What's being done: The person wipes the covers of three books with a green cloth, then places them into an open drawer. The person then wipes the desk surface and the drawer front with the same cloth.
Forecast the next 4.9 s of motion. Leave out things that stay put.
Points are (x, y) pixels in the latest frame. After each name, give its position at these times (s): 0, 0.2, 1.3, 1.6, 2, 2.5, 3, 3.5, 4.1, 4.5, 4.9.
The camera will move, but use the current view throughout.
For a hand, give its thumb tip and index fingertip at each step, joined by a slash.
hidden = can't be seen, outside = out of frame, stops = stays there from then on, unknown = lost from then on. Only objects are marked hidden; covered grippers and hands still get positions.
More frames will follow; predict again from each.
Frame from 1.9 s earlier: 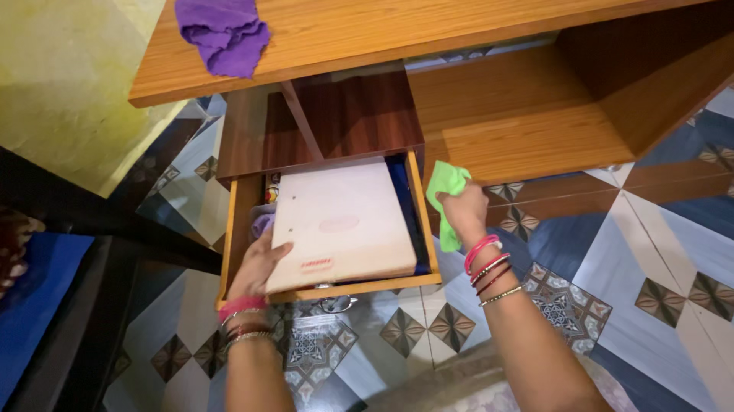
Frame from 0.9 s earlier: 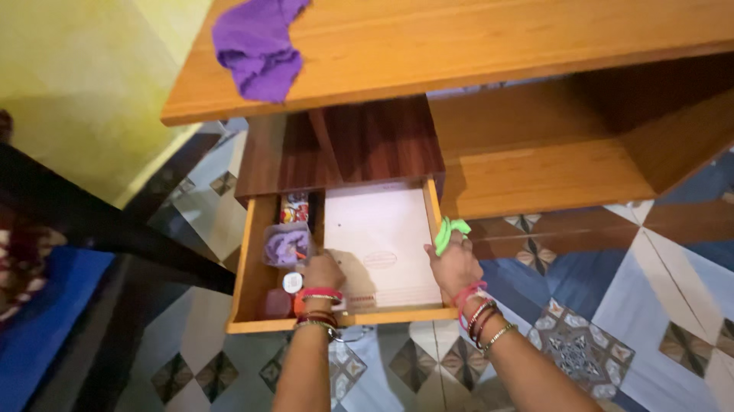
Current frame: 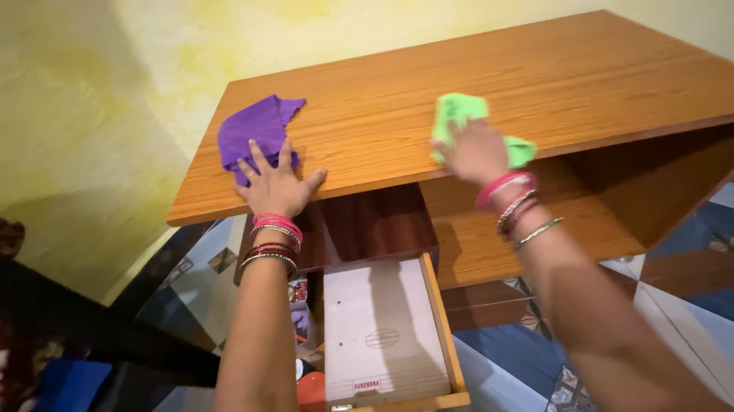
green cloth: (470, 124) (391, 147) (383, 145) (381, 141) (560, 102) (396, 140) (555, 87) (328, 135) (560, 124) (395, 158) (686, 106)
purple cloth: (257, 135) (262, 138) (367, 219) (361, 241) stops
left hand: (324, 174)/(284, 141) (325, 172)/(270, 138) (394, 241)/(368, 219) (369, 174)/(356, 178) (351, 159)/(298, 130) (351, 155)/(301, 135) (354, 155)/(300, 132) (355, 155)/(298, 128) (351, 156)/(308, 143) stops
right hand: (434, 141)/(452, 122) (367, 175)/(366, 152) (368, 172)/(363, 146) (367, 169)/(360, 143) (533, 119)/(536, 100) (393, 173)/(388, 154) (525, 107)/(534, 81) (332, 168)/(312, 161) (529, 148)/(549, 146) (390, 192)/(388, 186) (667, 121)/(674, 114)

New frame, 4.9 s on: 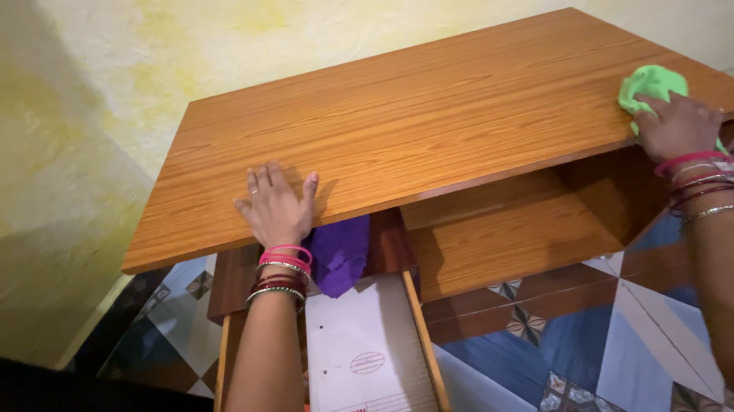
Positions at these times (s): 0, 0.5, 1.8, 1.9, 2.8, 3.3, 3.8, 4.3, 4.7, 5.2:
green cloth: (656, 94) (348, 171) (348, 159) (457, 126) (221, 192) (455, 96) (190, 183) (492, 117) (361, 164) (423, 131)
left hand: (312, 173)/(268, 161) (308, 174)/(265, 163) (279, 171)/(227, 156) (225, 192)/(170, 178) (193, 195)/(134, 184) (197, 199)/(137, 184) (198, 199)/(138, 182) (208, 203)/(188, 204) (215, 199)/(192, 197) (212, 200)/(192, 199)
right hand: (638, 110)/(645, 102) (348, 204)/(339, 187) (361, 183)/(341, 169) (466, 149)/(447, 135) (236, 220)/(219, 203) (441, 118)/(441, 97) (193, 217)/(190, 203) (487, 140)/(473, 137) (353, 206)/(354, 195) (428, 162)/(418, 154)

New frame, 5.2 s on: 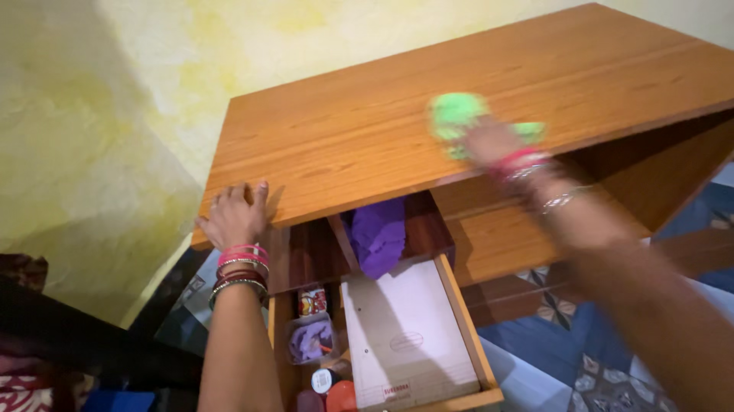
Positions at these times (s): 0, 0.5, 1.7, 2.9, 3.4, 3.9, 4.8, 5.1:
green cloth: (464, 120) (521, 94) (394, 245) (435, 263) (464, 360) (330, 400) (337, 391) (442, 372)
left hand: (263, 184)/(241, 184) (261, 187)/(238, 186) (414, 355)/(382, 322) (432, 406)/(402, 358) (368, 373)/(349, 346) (298, 380)/(289, 362) (300, 377)/(288, 368) (303, 381)/(280, 364)
right hand: (470, 151)/(458, 143) (505, 129)/(498, 123) (414, 256)/(393, 250) (463, 274)/(444, 276) (490, 372)/(472, 362) outside/(304, 409) outside/(308, 401) (458, 396)/(432, 367)

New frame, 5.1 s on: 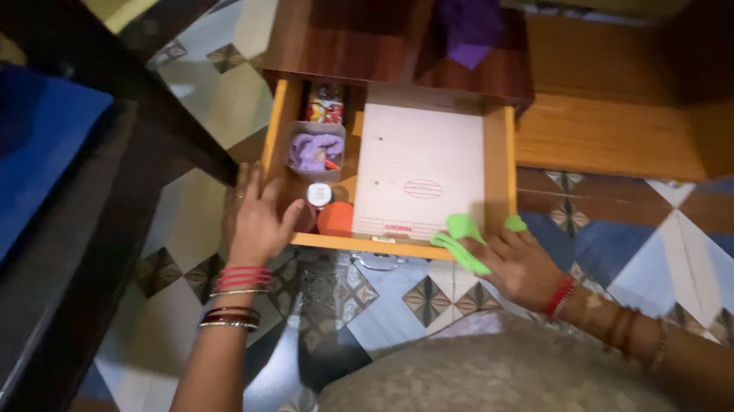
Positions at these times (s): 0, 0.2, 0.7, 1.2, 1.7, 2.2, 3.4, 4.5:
green cloth: (468, 243) (393, 228) (383, 227) (286, 117) (264, 155) (435, 240) (435, 258) (445, 279)
left hand: (301, 203)/(277, 176) (294, 196)/(260, 162) (277, 193)/(241, 160) (275, 207)/(227, 161) (275, 201)/(243, 168) (282, 210)/(260, 178) (375, 237)/(353, 220) (382, 249)/(354, 248)
right hand: (475, 271)/(460, 235) (391, 267)/(375, 224) (410, 258)/(381, 228) (305, 131)/(290, 123) (288, 188)/(272, 148) (456, 274)/(453, 252) (448, 291)/(433, 282) (455, 296)/(442, 283)

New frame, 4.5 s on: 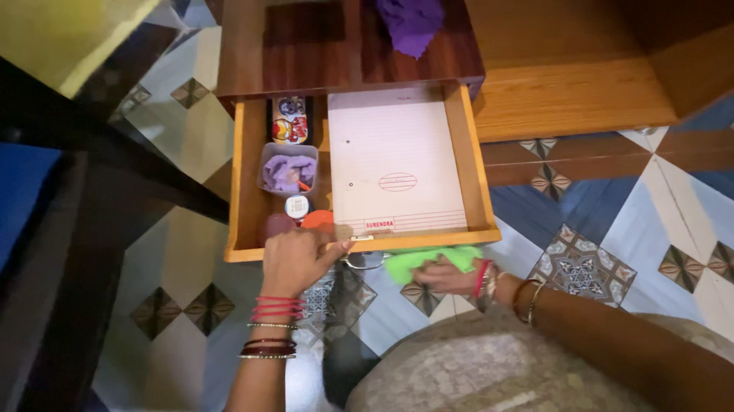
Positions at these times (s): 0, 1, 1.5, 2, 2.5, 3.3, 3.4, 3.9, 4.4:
green cloth: (427, 262) (443, 268) (358, 266) (295, 257) (379, 268) (455, 261) (442, 266) (460, 240) (390, 232)
left hand: (350, 245)/(325, 249) (332, 242)/(324, 239) (262, 234)/(264, 229) (245, 233)/(259, 244) (283, 251)/(272, 251) (299, 230)/(293, 244) stops
right hand: (440, 277)/(424, 267) (453, 285)/(434, 277) (380, 295)/(348, 294) (307, 289)/(281, 275) (392, 274)/(370, 270) (477, 254)/(462, 248) (456, 260)/(442, 253) (463, 267)/(445, 260) (411, 252)/(380, 226)

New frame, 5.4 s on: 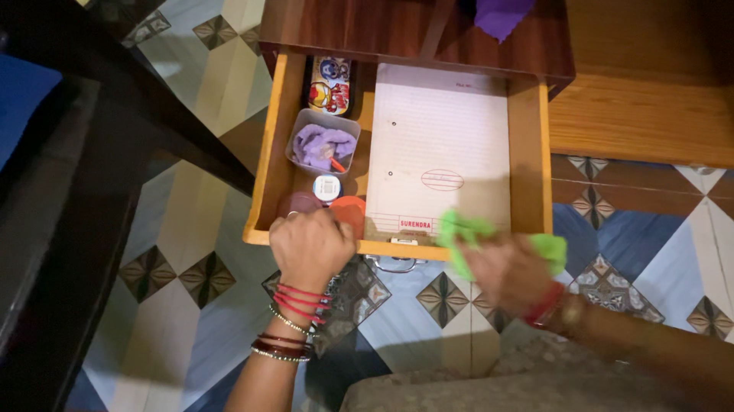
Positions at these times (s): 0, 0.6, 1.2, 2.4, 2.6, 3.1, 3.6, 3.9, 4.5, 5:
green cloth: (482, 243) (506, 244) (525, 243) (476, 240) (516, 243) (466, 238) (410, 226) (519, 248) (442, 234) (406, 225)
right hand: (475, 262)/(452, 229) (502, 270)/(483, 238) (496, 275)/(492, 234) (476, 266)/(455, 231) (501, 272)/(488, 234) (447, 268)/(441, 226) (389, 260)/(380, 224) (497, 272)/(483, 236) (422, 272)/(421, 228) (382, 269)/(381, 222)

